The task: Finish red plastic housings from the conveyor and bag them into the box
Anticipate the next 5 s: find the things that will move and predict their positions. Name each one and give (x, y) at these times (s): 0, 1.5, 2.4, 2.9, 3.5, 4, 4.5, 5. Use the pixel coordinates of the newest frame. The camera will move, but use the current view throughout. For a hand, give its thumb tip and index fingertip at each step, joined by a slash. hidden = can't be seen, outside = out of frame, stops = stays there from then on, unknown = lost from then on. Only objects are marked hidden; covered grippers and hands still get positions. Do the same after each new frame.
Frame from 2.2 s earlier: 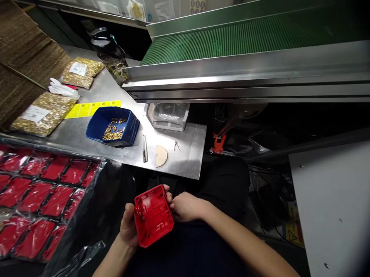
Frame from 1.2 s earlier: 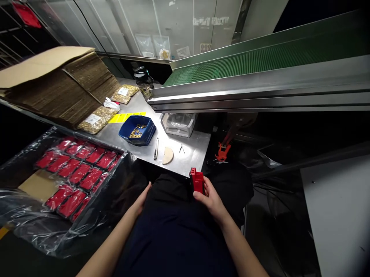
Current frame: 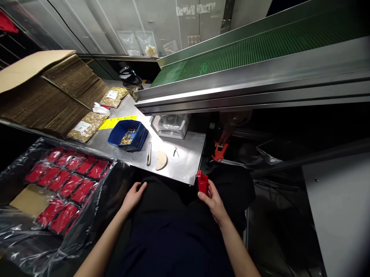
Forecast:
red plastic housing with black trim: (202, 184) (153, 196) (147, 216) (154, 210) (157, 214) (160, 214) (159, 217) (159, 221)
small metal nail clipper: (176, 152) (176, 152) (185, 177) (160, 205) (162, 204) (164, 202) (162, 204) (164, 199)
left hand: (145, 183)/(144, 187) (134, 194)/(155, 181) (137, 213)/(159, 191) (150, 212)/(170, 192) (154, 213)/(177, 194) (155, 207)/(176, 193) (156, 212)/(178, 195) (151, 209)/(177, 200)
right hand: (200, 192)/(203, 178) (148, 220)/(154, 186) (179, 179)/(181, 178) (162, 212)/(157, 201) (165, 208)/(159, 203) (170, 209)/(165, 199) (167, 210)/(163, 203) (172, 208)/(164, 197)

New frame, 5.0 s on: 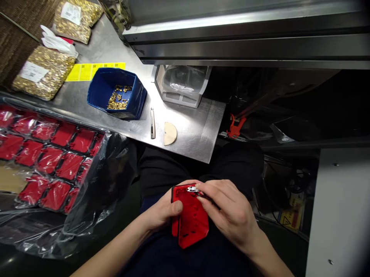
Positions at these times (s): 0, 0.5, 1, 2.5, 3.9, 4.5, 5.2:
red plastic housing with black trim: (190, 215) (188, 218) (190, 217) (184, 199) (192, 190) (191, 189) (187, 189)
small metal nail clipper: (194, 190) (182, 196) (205, 179) (198, 134) stops
left hand: (181, 206)/(201, 185) (181, 211)/(202, 187) (183, 212)/(203, 185) (181, 216)/(189, 165) (178, 172)/(187, 167) (195, 198)/(194, 168) (191, 212)/(178, 161)
right hand: (204, 199)/(196, 189) (194, 202)/(184, 193) (213, 187)/(210, 177) (213, 209)/(208, 204) (208, 189)/(198, 191) (197, 196)/(190, 191) (195, 208)/(188, 200)

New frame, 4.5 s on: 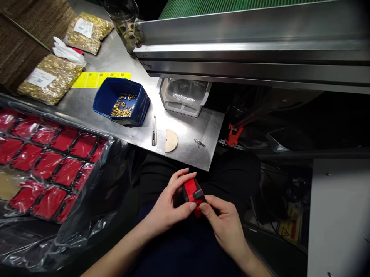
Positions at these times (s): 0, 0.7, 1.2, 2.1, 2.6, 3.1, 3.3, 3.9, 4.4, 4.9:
red plastic housing with black trim: (194, 197) (189, 197) (186, 205) (202, 187) (203, 192) (201, 193) (200, 194) (195, 197) (189, 194) (199, 197)
left hand: (197, 205)/(196, 175) (194, 220)/(181, 169) (184, 224)/(180, 177) (201, 196)/(198, 172) (202, 198)/(199, 174) (200, 199)/(200, 175) (198, 202)/(199, 176) (193, 205)/(193, 174) (183, 175)/(196, 175) (192, 183)/(202, 175)
right hand: (199, 204)/(192, 199) (197, 216)/(190, 208) (192, 221)/(187, 227) (209, 198)/(205, 202) unknown

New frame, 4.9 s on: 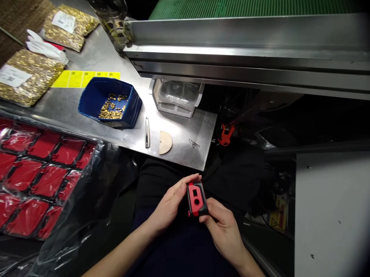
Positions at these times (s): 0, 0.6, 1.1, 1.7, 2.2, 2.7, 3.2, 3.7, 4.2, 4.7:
red plastic housing with black trim: (197, 199) (200, 198) (182, 199) (168, 188) (180, 190) (171, 206) (171, 207) (170, 202) (172, 202) (169, 199)
left hand: (189, 185)/(198, 176) (196, 185)/(203, 179) (181, 184)/(183, 175) (151, 174)/(168, 169) (161, 177)/(173, 169) (158, 175)/(177, 173) (159, 175)/(177, 174) (161, 175)/(176, 176) stops
right hand: (200, 217)/(197, 223) (203, 214)/(200, 221) (191, 178)/(185, 183) (176, 210)/(170, 200) (194, 205)/(184, 201) (208, 200)/(203, 191) (200, 205)/(192, 203) (199, 206)/(190, 202) (198, 207)/(189, 204) (181, 227)/(175, 212)

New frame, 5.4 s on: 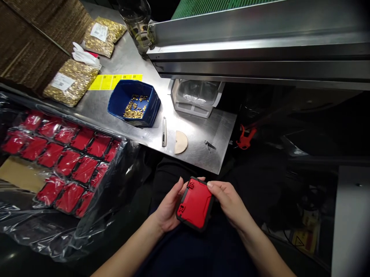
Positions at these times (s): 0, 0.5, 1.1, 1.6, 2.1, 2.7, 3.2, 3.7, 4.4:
red plastic housing with black trim: (195, 204) (182, 204) (189, 200) (187, 184) (182, 218) (186, 224) (185, 225) stops
beige half-round pad: (181, 142) (179, 140) (209, 193) (207, 203) (208, 261) (202, 239) (195, 230) (192, 226) (191, 234)
left hand: (185, 178)/(203, 181) (180, 207)/(184, 184) (179, 190)/(193, 180) (176, 183)/(185, 169) (177, 203)/(190, 189) (183, 194)/(196, 198) (184, 196)/(195, 202) stops
right hand: (207, 182)/(205, 199) (175, 141)/(185, 133) (197, 194)/(202, 185) (198, 189)/(204, 190) (216, 258)/(207, 254) (204, 246)/(204, 243) (199, 239)/(203, 242) (197, 236)/(201, 238) (191, 233)/(197, 235)

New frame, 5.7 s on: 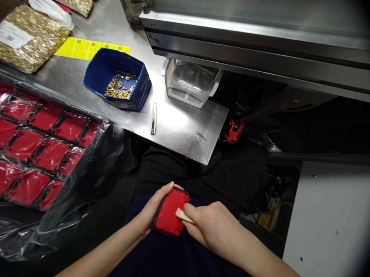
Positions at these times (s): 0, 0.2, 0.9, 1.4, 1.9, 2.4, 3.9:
red plastic housing with black trim: (171, 212) (169, 210) (170, 211) (170, 213) (165, 206) (157, 189) (161, 195)
beige half-round pad: (184, 215) (187, 212) (178, 214) (182, 218) (182, 172) (176, 128) (176, 128)
orange air blow gun: (234, 132) (234, 132) (234, 132) (234, 132) (234, 132) (235, 129) (192, 197)
left hand: (173, 182)/(182, 191) (172, 181)/(182, 190) (171, 181)/(181, 190) (172, 181)/(182, 194) (164, 176)/(175, 187) (152, 167)/(164, 166) (160, 186)/(165, 173)
right hand: (183, 218)/(189, 219) (183, 216)/(189, 218) (182, 219)/(186, 217) (180, 217)/(185, 216) (178, 169)/(183, 174) (238, 134)/(231, 128) (204, 199)/(203, 196)

